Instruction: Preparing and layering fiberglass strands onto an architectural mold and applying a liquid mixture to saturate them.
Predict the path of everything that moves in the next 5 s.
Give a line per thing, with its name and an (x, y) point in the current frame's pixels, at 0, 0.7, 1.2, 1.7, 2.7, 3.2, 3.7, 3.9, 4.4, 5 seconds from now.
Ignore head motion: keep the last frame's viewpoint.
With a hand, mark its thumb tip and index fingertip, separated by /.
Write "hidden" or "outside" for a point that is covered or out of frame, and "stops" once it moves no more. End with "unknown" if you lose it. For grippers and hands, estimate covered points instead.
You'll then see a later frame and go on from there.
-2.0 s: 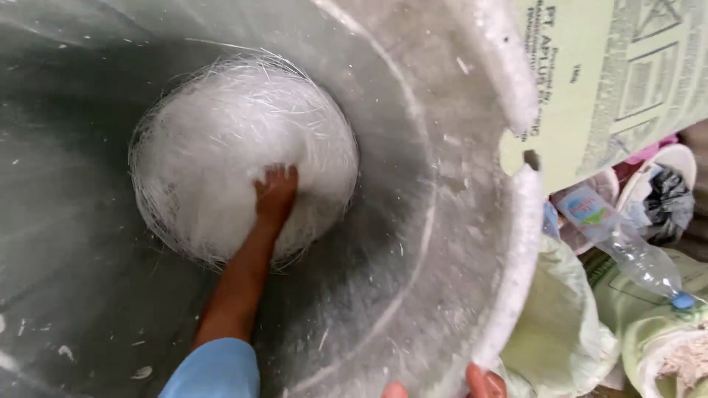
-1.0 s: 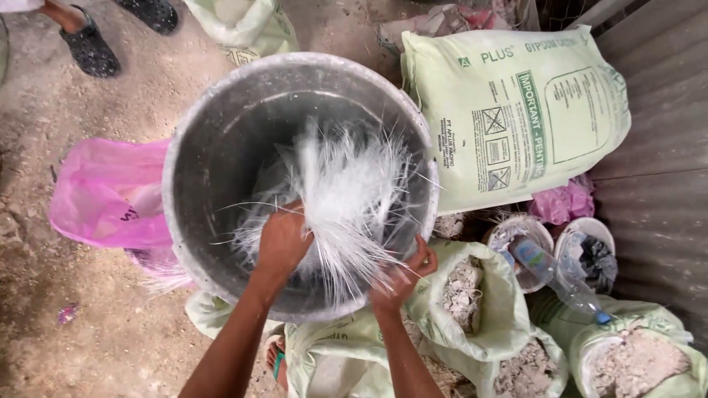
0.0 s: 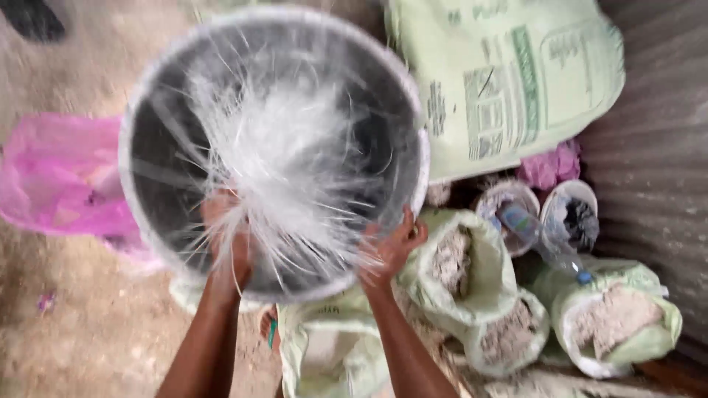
bundle of white fiberglass strands: (271, 166) (254, 201) (273, 199) (292, 160) (315, 183) (306, 186) outside hidden hidden hidden
left hand: (271, 218)/(264, 205) (237, 237)/(228, 217) (228, 184)/(222, 147) (280, 225)/(277, 216) (297, 171)/(307, 168) (283, 191)/(296, 185) outside unknown
right hand: (372, 250)/(407, 227) (380, 245)/(402, 228) (375, 242)/(394, 223) (381, 242)/(391, 230) (378, 236)/(388, 224) (369, 253)/(382, 239) outside unknown

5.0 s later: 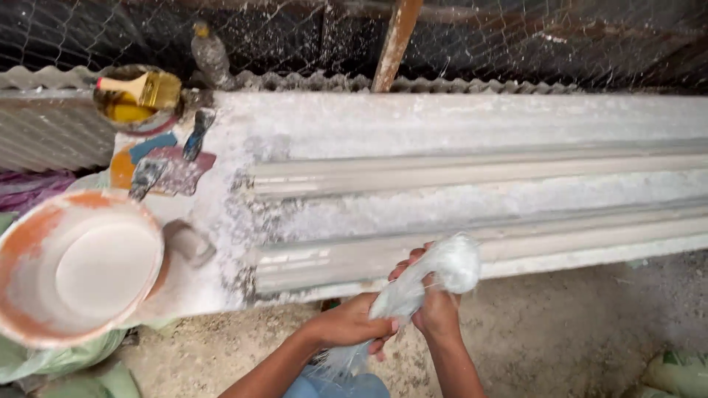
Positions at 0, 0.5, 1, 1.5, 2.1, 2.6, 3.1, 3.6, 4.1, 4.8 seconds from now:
bundle of white fiberglass strands: (415, 282) (517, 109) (479, 121) (530, 94) (533, 113) (533, 107) (484, 109) (604, 94) (645, 76) (682, 72)
left hand: (402, 325)/(402, 327) (314, 154)/(317, 157) (319, 126)/(314, 108) (289, 147)/(291, 155) (237, 160)/(231, 164) (321, 106)/(320, 119) (390, 156)/(394, 151) (378, 154)/(362, 144) (428, 151)/(427, 150) (424, 165)/(409, 168)
right hand: (427, 264)/(426, 250) (541, 93)/(540, 90) (481, 109)/(484, 100) (589, 79)/(581, 69) (544, 114)/(556, 126) (541, 104)/(552, 116) (523, 110)/(550, 117) (610, 89)/(619, 87) outside/(683, 52) outside

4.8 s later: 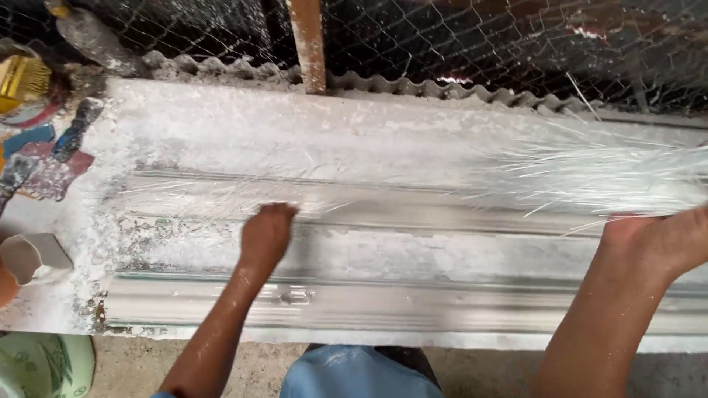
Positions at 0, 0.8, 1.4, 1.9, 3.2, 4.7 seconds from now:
bundle of white fiberglass strands: (631, 179) (601, 219) outside outside outside outside
left hand: (295, 217)/(281, 215) (475, 247)/(467, 219) (525, 230)/(513, 208) (435, 229)/(419, 231) (516, 235)/(502, 228) (645, 242)/(621, 225)
right hand: outside (610, 196)/(613, 190) outside outside outside outside

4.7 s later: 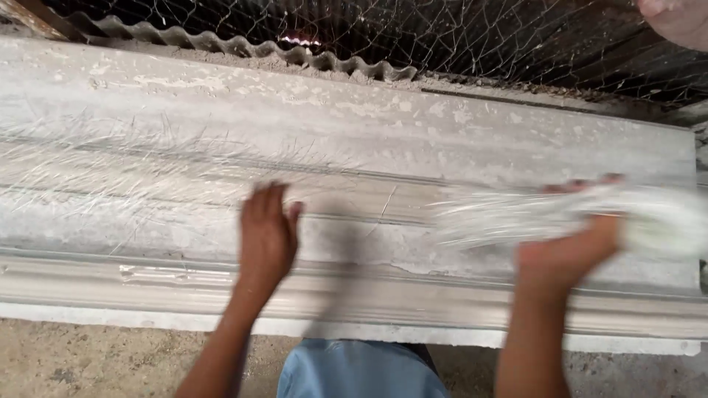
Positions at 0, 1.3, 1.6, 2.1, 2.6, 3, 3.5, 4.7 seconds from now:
bundle of white fiberglass strands: (581, 212) outside (678, 221) outside outside outside outside outside
left hand: (300, 211)/(288, 191) (420, 214)/(407, 215) (540, 241)/(531, 217) (450, 223)/(445, 224) (563, 255)/(556, 258) (576, 237)/(541, 222) (574, 233)/(563, 228) (698, 258)/(684, 258)
right hand: (609, 200)/(601, 189) outside (702, 199)/(702, 187) outside outside outside outside outside

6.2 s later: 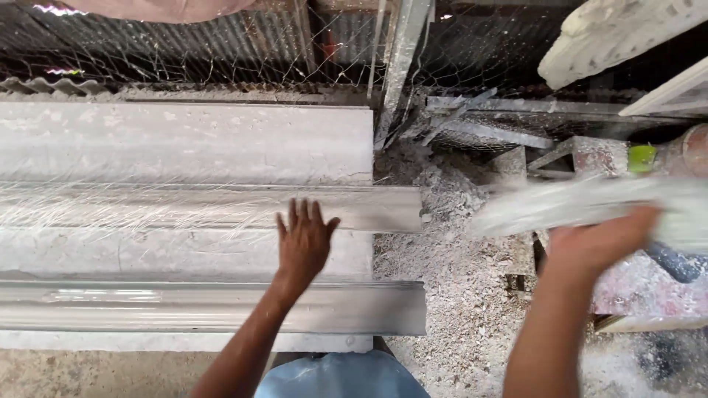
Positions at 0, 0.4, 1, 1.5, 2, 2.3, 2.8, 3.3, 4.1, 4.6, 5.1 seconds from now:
bundle of white fiberglass strands: (603, 205) (661, 218) (610, 240) (629, 261) (307, 234) (88, 319) outside outside outside outside outside
left hand: (339, 222)/(320, 205) (394, 221)/(390, 224) (413, 228)/(411, 232) (340, 224)/(339, 213) (124, 372)/(153, 378) outside outside outside outside outside outside
right hand: (660, 210)/(644, 184) outside (620, 238)/(647, 215) (679, 251)/(671, 218) (301, 210)/(305, 203) (64, 287)/(66, 287) outside outside outside outside outside

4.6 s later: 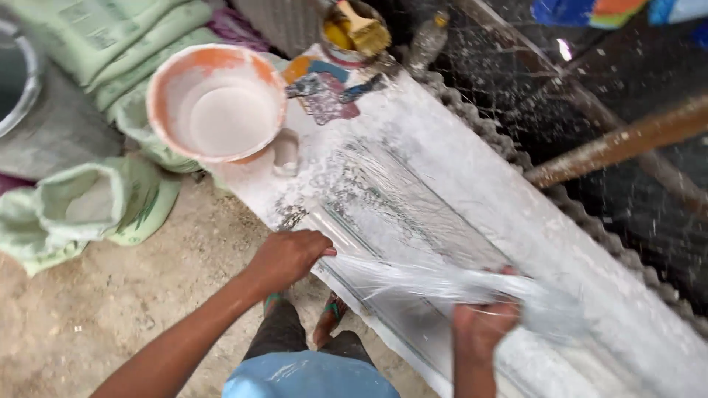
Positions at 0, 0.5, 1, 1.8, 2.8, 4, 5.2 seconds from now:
bundle of white fiberglass strands: (470, 287) (460, 393) (434, 331) (456, 350) outside outside outside
left hand: (328, 253)/(322, 255) (326, 225)/(339, 225) (314, 244)/(315, 246) (304, 241)/(308, 250) (330, 274)/(335, 261) (459, 383)/(453, 381) outside
right hand: (509, 284)/(511, 278) outside/(500, 388) (473, 347)/(481, 332) (493, 368)/(501, 355) outside outside outside

